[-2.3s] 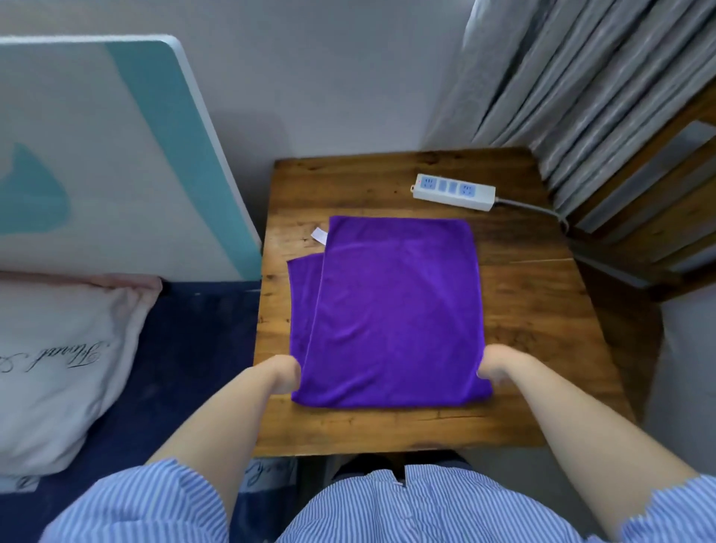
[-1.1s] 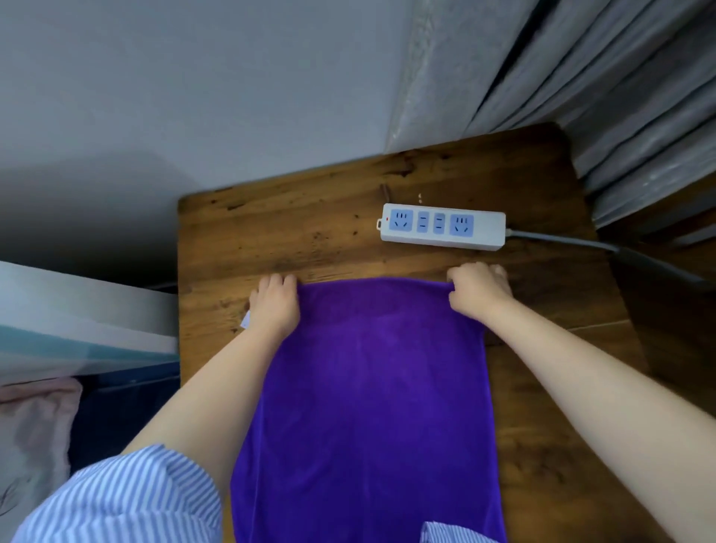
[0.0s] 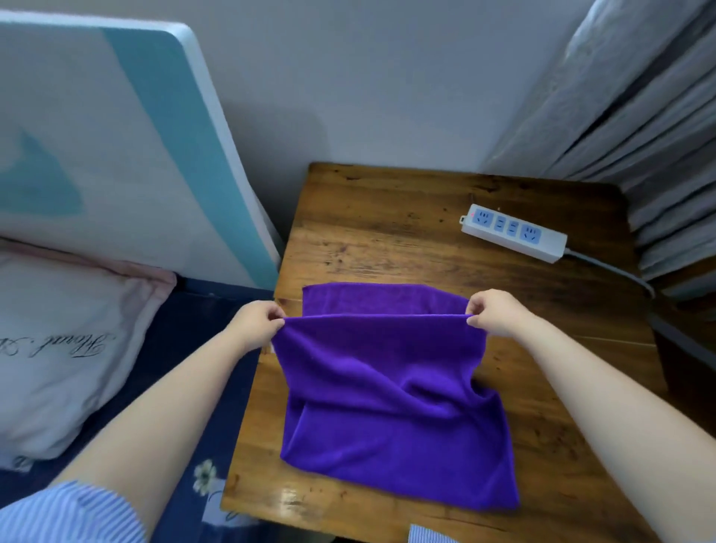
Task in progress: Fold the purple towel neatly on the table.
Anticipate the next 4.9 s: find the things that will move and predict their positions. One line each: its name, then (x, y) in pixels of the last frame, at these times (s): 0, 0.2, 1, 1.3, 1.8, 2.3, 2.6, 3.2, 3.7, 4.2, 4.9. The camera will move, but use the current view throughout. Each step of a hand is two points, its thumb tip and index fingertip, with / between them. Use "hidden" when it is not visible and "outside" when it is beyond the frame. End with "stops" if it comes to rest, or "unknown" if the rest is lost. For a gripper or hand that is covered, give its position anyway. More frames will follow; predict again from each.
purple towel: (392, 397) (392, 389) (396, 379) (397, 385) (425, 306) (500, 149) (470, 242) (470, 198) (409, 400) (412, 377) (414, 349)
left hand: (280, 319)/(285, 325) (305, 289)/(308, 293) (312, 282)/(309, 286) (301, 285)/(298, 281) (280, 195)/(288, 192) (271, 34)/(289, 32) (294, 46)/(311, 42) (288, 132)/(303, 134) (275, 410)/(282, 395) (310, 330)/(311, 340) (329, 281)/(325, 288)
right hand: (470, 318)/(466, 321) (472, 307)/(465, 308) (463, 295)/(460, 299) (483, 292)/(482, 293) (611, 238)/(588, 237) outside outside (687, 205)/(688, 201) (552, 508)/(556, 510) (531, 383)/(540, 390) (511, 309)/(508, 311)

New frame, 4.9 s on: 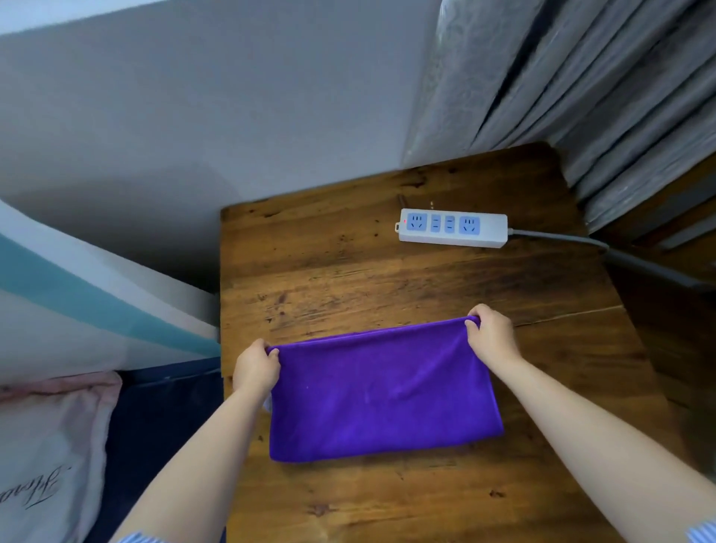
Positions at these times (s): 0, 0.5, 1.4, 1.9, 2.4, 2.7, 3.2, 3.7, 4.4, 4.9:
purple towel: (383, 392) (375, 387) (381, 388) (406, 401) (423, 396) (444, 370) (411, 388) (403, 390) (400, 389) (405, 399)
left hand: (272, 347)/(272, 353) (289, 362)/(268, 342) (321, 428)/(302, 407) (430, 350)/(429, 321) (472, 321)/(473, 312) (432, 289)/(459, 277) (334, 375)/(344, 374) (341, 376)/(327, 371) (327, 372)/(322, 373) (337, 388)/(334, 390)
right hand: (470, 318)/(468, 318) (445, 345)/(456, 325) (483, 414)/(498, 385) (485, 420)/(501, 420) (531, 395)/(536, 392) (538, 361)/(543, 359) (418, 490)/(419, 474) (391, 473)/(395, 473) (414, 470)/(407, 470) (398, 343)/(383, 322)

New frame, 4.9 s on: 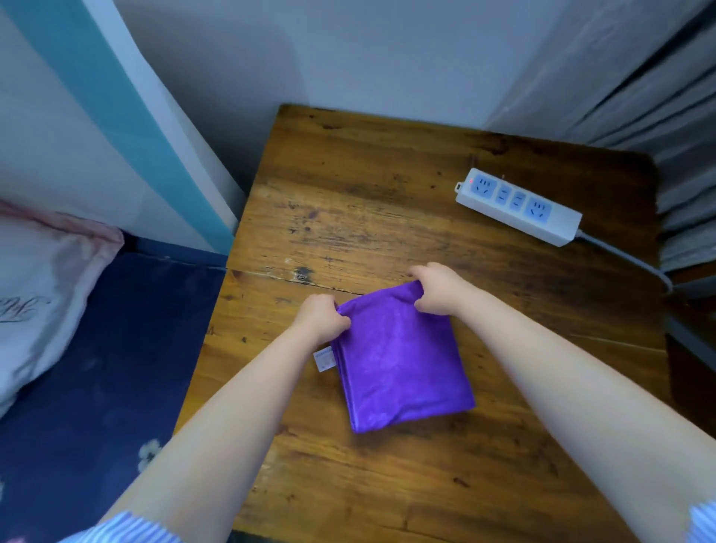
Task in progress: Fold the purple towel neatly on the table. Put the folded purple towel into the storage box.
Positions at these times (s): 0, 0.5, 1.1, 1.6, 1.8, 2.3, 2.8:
purple towel: (403, 358) (305, 342) outside hidden hidden outside outside
left hand: (340, 320)/(335, 322) (228, 370)/(218, 366) unknown
right hand: (419, 299)/(409, 276) (330, 309)/(319, 290) unknown

